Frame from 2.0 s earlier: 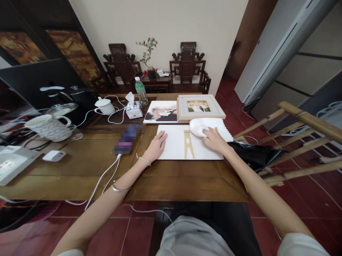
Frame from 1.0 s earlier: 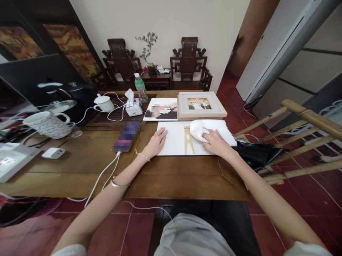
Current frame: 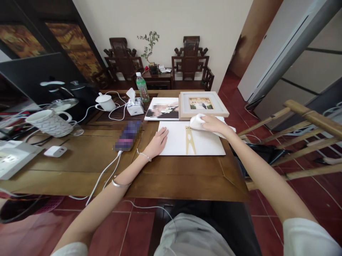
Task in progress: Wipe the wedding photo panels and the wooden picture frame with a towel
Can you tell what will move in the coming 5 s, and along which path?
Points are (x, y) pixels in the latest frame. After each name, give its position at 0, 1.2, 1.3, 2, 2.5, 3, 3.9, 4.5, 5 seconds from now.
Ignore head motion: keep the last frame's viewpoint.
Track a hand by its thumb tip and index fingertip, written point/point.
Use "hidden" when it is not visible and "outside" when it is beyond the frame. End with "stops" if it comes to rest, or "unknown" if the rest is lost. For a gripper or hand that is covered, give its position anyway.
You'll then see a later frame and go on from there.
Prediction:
white towel: (207, 124) (177, 121) (174, 121) (211, 131) (215, 139) (215, 139) (194, 137) (193, 127) (197, 155)

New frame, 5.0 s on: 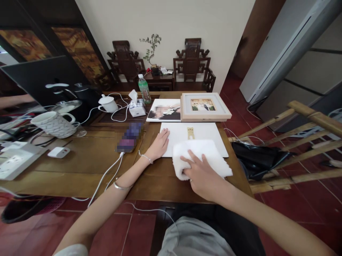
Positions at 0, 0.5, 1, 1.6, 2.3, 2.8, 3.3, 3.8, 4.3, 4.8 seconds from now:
white towel: (200, 157) (188, 130) (191, 142) (185, 149) (175, 123) (211, 125) (227, 149) (210, 126) (220, 138) (216, 130)
left hand: (168, 139)/(171, 132) (168, 139)/(170, 131) (168, 139)/(171, 132) (161, 130)/(167, 126) (170, 140)/(171, 132) stops
right hand: (195, 176)/(183, 176) (181, 141)/(174, 139) (184, 156)/(176, 153) (183, 167)/(176, 170) (162, 122)/(160, 119) (208, 121)/(204, 120) (230, 161)/(223, 165) (210, 130)/(205, 132) (217, 150)/(213, 152) (210, 134)/(207, 134)

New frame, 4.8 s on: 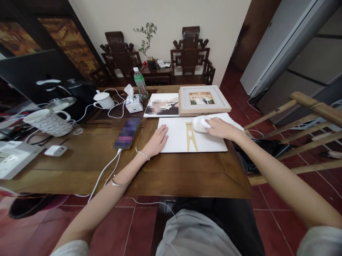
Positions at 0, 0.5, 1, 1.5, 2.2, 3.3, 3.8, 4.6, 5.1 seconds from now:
white towel: (215, 124) (220, 133) (221, 126) (226, 140) (226, 151) (205, 143) (196, 123) (192, 125) (196, 152)
right hand: (209, 128)/(206, 128) (214, 139)/(211, 140) (219, 129)/(217, 130) (220, 147)/(216, 148) (220, 168)/(211, 168) (199, 158)/(188, 158) (189, 131)/(181, 131) (185, 135)/(176, 132) (185, 169)/(179, 169)

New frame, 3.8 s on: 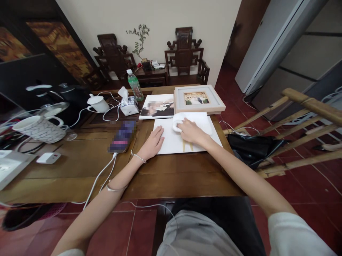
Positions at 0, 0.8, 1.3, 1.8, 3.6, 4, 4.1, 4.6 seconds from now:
white towel: (192, 123) (188, 125) (192, 152) (181, 126) (173, 120) (179, 119) (185, 119) (215, 130)
right hand: (185, 131)/(178, 131) (181, 136)/(172, 133) (182, 169)/(176, 170) (172, 135)/(164, 133) (160, 124)/(158, 124) (170, 118)/(168, 116) (177, 118)/(174, 116) (214, 137)/(210, 140)

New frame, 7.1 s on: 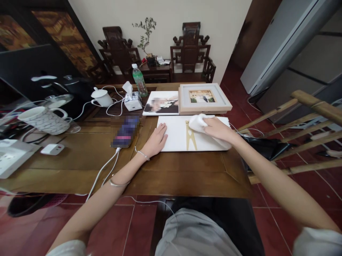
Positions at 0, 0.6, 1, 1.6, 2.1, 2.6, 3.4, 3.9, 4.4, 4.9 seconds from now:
white towel: (209, 127) (203, 146) (196, 126) (198, 148) (187, 124) (191, 144) (183, 142) (182, 118) (192, 115) (225, 136)
left hand: (168, 135)/(168, 127) (168, 135)/(169, 127) (168, 135)/(168, 127) (167, 135)/(168, 127) (166, 135)/(169, 127) (166, 135)/(168, 126) (162, 126)/(164, 121) (166, 134)/(170, 127) stops
right hand: (207, 128)/(204, 130) (196, 162)/(187, 162) (190, 136)/(182, 135) (188, 164)/(181, 163) (179, 136)/(171, 133) (184, 158)/(176, 159) (179, 159)/(173, 162) (171, 120)/(170, 120) (185, 111)/(184, 110) (223, 142)/(218, 146)

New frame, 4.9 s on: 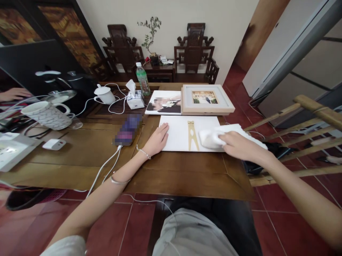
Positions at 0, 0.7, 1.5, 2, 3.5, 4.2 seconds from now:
white towel: (227, 138) (211, 118) (215, 129) (201, 134) (189, 127) (196, 138)
right hand: (225, 144)/(220, 147) (210, 121)/(207, 123) (215, 134)/(214, 136) (195, 146)/(187, 146) (180, 135)/(172, 135) (190, 148)/(184, 152)

